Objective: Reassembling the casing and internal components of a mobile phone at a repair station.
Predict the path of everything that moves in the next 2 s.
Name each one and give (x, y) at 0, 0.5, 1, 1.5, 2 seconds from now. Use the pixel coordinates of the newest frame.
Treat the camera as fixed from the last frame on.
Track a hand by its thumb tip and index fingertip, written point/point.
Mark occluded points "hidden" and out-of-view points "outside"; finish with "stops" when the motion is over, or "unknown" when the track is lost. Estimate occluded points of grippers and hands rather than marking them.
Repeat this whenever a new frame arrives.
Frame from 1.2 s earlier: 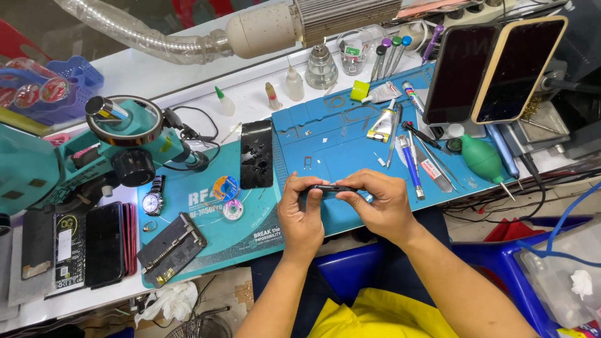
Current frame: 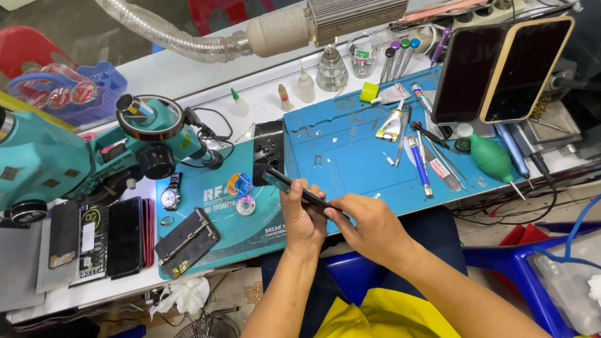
black smartphone: (306, 195) (331, 191) (312, 186) (314, 185) (354, 180)
left hand: (299, 181)/(294, 187) (288, 191)/(310, 160) (301, 179)/(302, 175) (311, 181)/(306, 177) (338, 185)/(340, 162)
right hand: (328, 211)/(329, 210) (348, 175)/(344, 196) (338, 197)/(342, 192) (333, 190)/(341, 183) (357, 193)/(363, 150)

